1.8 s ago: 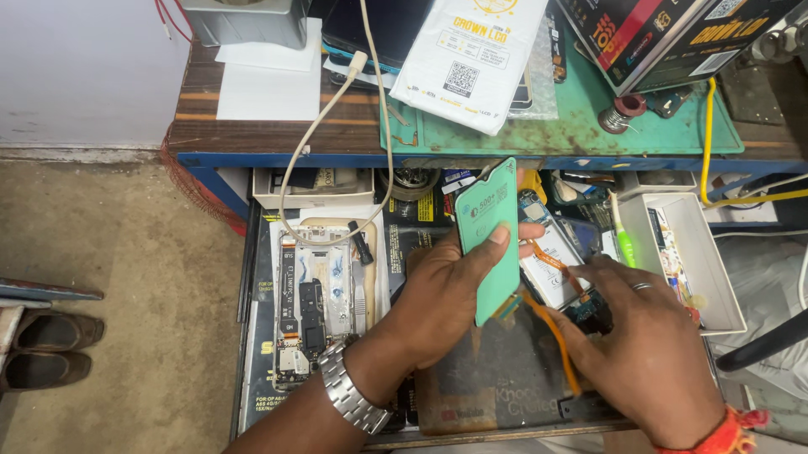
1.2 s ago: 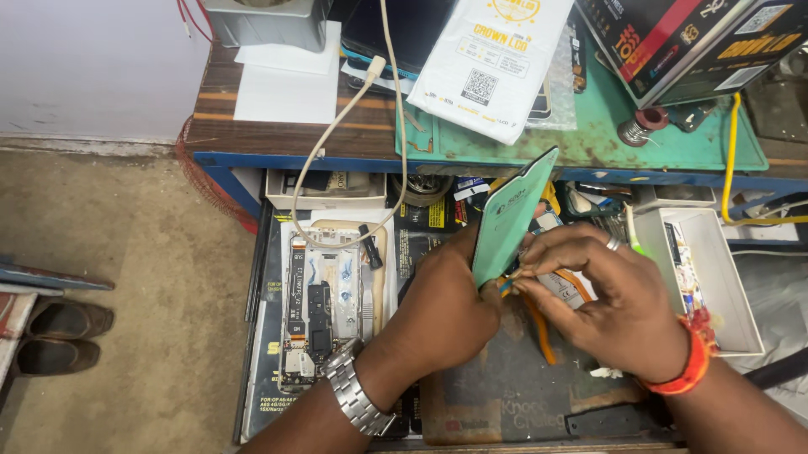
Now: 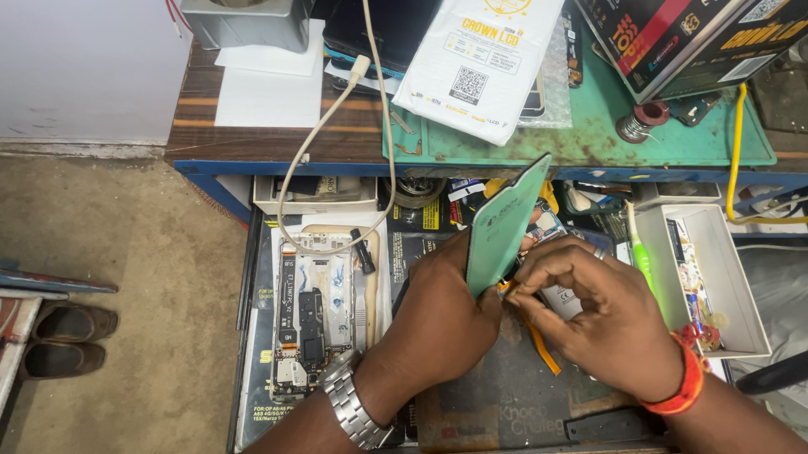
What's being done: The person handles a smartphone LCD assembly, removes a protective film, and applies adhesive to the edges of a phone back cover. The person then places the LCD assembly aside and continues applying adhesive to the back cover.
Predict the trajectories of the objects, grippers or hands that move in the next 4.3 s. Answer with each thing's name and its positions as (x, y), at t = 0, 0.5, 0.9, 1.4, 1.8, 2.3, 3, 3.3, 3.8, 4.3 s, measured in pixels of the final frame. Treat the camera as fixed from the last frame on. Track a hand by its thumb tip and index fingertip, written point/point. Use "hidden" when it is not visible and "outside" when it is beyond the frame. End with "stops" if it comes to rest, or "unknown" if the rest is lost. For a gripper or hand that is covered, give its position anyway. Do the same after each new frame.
green LCD assembly with flex cable: (505, 227) (499, 230) (461, 224) (455, 223) (456, 223) (467, 219) (479, 218) (484, 224) (516, 293) (452, 380)
left hand: (494, 292)/(516, 235) (509, 275)/(529, 254) (490, 223)/(526, 202) (462, 211)/(515, 200) (459, 212)/(517, 201) (523, 304)/(525, 198) (528, 312)/(533, 207) (525, 310)/(546, 216) (536, 316)/(528, 278) (476, 384)/(402, 269)
right hand: (514, 306)/(528, 288) (555, 296)/(545, 282) (519, 331)/(504, 315) (520, 305)/(511, 308) (525, 299)/(514, 300) (528, 295)/(517, 296) (544, 279)/(527, 302) (543, 292)/(528, 302) (554, 356)/(560, 352) (521, 313)/(526, 283)

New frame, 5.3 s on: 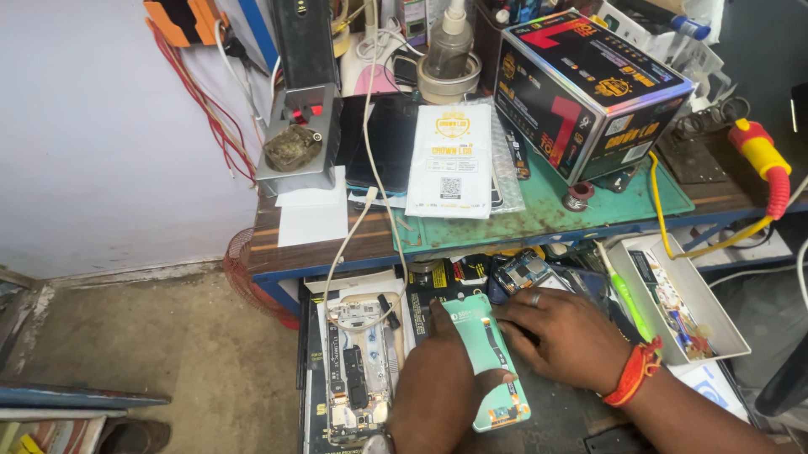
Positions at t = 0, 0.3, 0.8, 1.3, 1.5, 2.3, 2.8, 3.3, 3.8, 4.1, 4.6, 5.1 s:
green LCD assembly with flex cable: (484, 359) (481, 362) (474, 371) (473, 369) (459, 338) stops
phone chassis with silver metal plate: (533, 280) (530, 285) (540, 302) (548, 315) (552, 315) (553, 351) (532, 376) (556, 380) (567, 380) (566, 383) (560, 400) (553, 391)
crumpled white tissue scrap: (601, 401) (601, 401) (601, 401) (601, 401) (601, 401) (601, 401) (601, 401) (606, 389) (611, 376) (611, 376) (604, 373) (598, 370)
left hand: (506, 383)/(429, 311) (501, 377)/(441, 323) (500, 391)/(429, 313) (501, 448)/(464, 374) (482, 439)/(451, 368) (528, 360)/(522, 331) (513, 382)/(501, 350) (537, 416)/(527, 341) (560, 430)/(536, 351) (583, 436)/(536, 346) outside/(508, 375) (558, 448)/(538, 360)
right hand: (508, 333)/(499, 317) (511, 335)/(508, 324) (544, 336)/(543, 318) (550, 358)/(571, 316) (561, 355)/(573, 319) (621, 324)/(592, 321) (618, 388)/(619, 352) (630, 393)/(623, 370) (621, 385)/(612, 363) (613, 370)/(612, 356) (609, 374)/(607, 358) (579, 354)/(570, 336)

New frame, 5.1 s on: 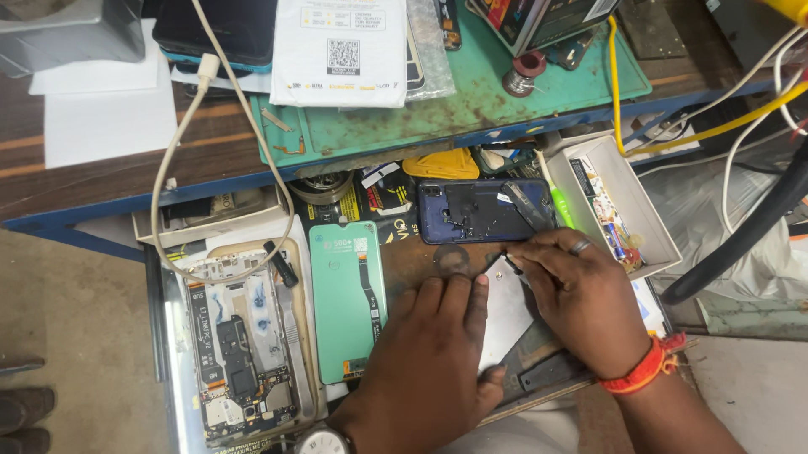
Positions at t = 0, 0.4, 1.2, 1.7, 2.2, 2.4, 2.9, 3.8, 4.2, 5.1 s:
phone chassis with silver metal plate: (495, 318) (495, 313) (496, 310) (499, 311) (500, 309) (498, 313) (502, 311) (500, 313) (500, 305) (481, 305)
crumpled white tissue scrap: (540, 277) (534, 275) (528, 263) (546, 278) (549, 279) (508, 252) (533, 255) (549, 278) (596, 320) hidden
left hand: (498, 376)/(475, 280) (498, 376)/(471, 279) (498, 371)/(466, 275) (501, 372)/(469, 276) (500, 371)/(471, 278) (501, 373)/(473, 276) (500, 372)/(473, 277) (497, 372)/(471, 275) (500, 375)/(482, 294) (367, 256)/(367, 251)
right hand: (522, 264)/(513, 245) (545, 283)/(540, 269) (534, 268)/(541, 262) (554, 280)/(554, 273) (553, 280)/(557, 274) (512, 246)/(518, 244) (546, 259)/(550, 253) (573, 291)/(560, 277) (604, 314)/(578, 289) (375, 199)/(387, 156)

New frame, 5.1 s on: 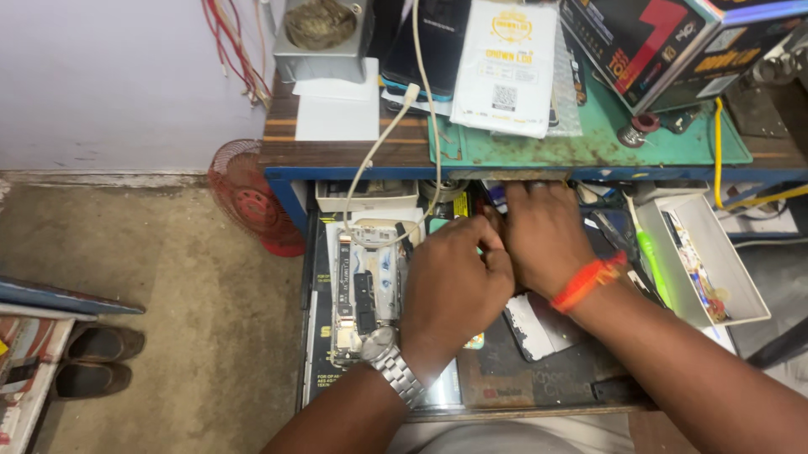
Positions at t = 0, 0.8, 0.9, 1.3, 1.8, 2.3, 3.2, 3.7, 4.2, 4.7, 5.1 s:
phone chassis with silver metal plate: (549, 323) (549, 323) (549, 323) (549, 323) (571, 318) (566, 330) (555, 326) stops
black and blue adhesive tube: hidden (630, 313) (627, 316) (642, 334) (624, 309) (604, 314) (588, 314) stops
small blue tube cap: hidden (549, 297) (551, 295) (493, 281) hidden hidden hidden hidden hidden hidden hidden
left hand: (492, 247)/(491, 245) (555, 300)/(561, 283) (557, 289)/(561, 285) (499, 260)/(512, 274) (534, 378)/(529, 287) (520, 376)/(519, 289) (505, 366)/(486, 284) (505, 368)/(490, 283) (505, 365)/(489, 284) (506, 365)/(485, 287) (506, 367)/(482, 288)
right hand: (490, 214)/(506, 182) (646, 322)/(617, 293) (643, 335)/(624, 303) (649, 353)/(641, 323) (636, 327)/(619, 299) (615, 332)/(600, 299) (590, 329)/(584, 295) (589, 329)/(581, 296) (588, 327)/(582, 295) stops

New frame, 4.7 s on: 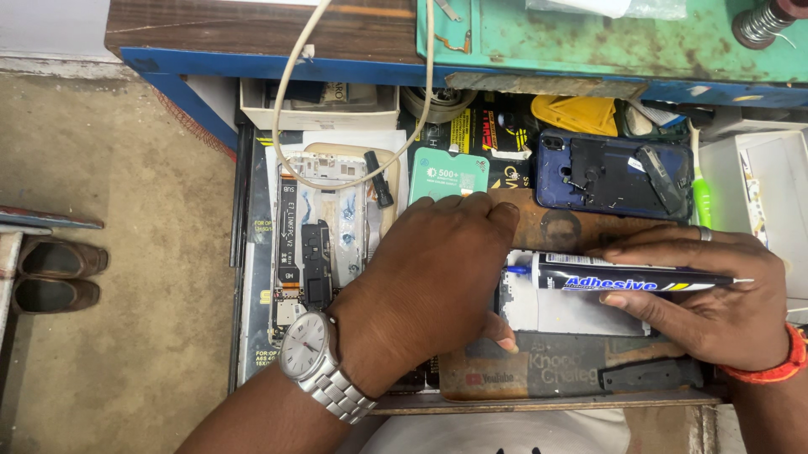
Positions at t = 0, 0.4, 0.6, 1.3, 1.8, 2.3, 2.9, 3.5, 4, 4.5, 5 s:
phone chassis with silver metal plate: (573, 293) (572, 293) (572, 294) (576, 294) (578, 296) (583, 299) (595, 296) stops
black and blue adhesive tube: (617, 275) (616, 274) (616, 272) (616, 267) (617, 268) (619, 270) (697, 280) (631, 375) (613, 377) stops
left hand: (505, 344)/(490, 239) (505, 347)/(486, 240) (503, 346)/(487, 238) (505, 343)/(490, 236) (505, 349)/(495, 232) (506, 352)/(494, 242) (512, 345)/(530, 246) (489, 324)/(520, 262) (495, 232)/(508, 207) (507, 213)/(541, 159) (495, 211)/(546, 154)
right hand: (619, 291)/(619, 252) (617, 291)/(617, 252) (616, 290)/(618, 252) (614, 289)/(617, 246) (614, 288)/(616, 247) (615, 290)/(619, 248) (687, 298)/(685, 257) (605, 385)/(635, 348) (590, 380)/(628, 342) stops

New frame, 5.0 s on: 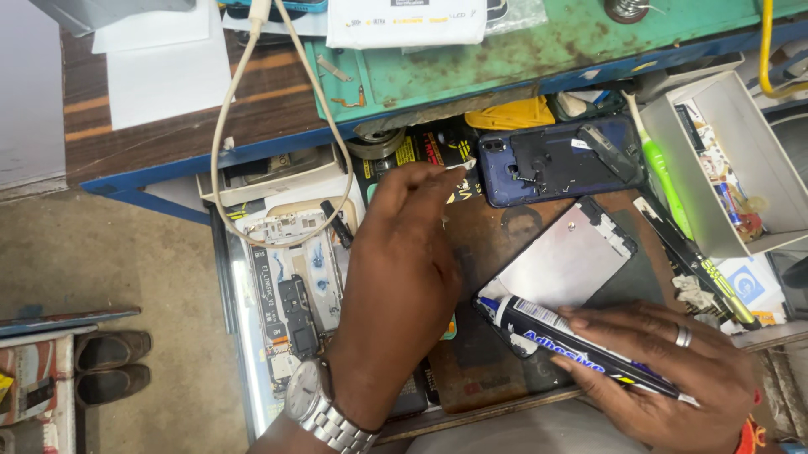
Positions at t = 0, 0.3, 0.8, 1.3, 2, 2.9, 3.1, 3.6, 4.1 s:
black and blue adhesive tube: (581, 347) (580, 345) (582, 340) (589, 337) (591, 332) (597, 325) (600, 323) (608, 318) (608, 319)
left hand: (424, 232)/(448, 174) (425, 217)/(449, 173) (439, 210)/(450, 181) (440, 213)/(454, 183) (436, 223)/(458, 193) (449, 214)/(458, 194) (455, 212)/(458, 196) (459, 217)/(468, 200) (462, 218)/(469, 201)
right hand: (562, 355)/(577, 313) (560, 351)/(577, 312) (562, 346)/(583, 305) (568, 347)/(592, 306) (569, 339)/(597, 306) (578, 327)/(608, 297) (583, 323)/(612, 292) (589, 320)/(616, 291) (586, 321)/(618, 290)

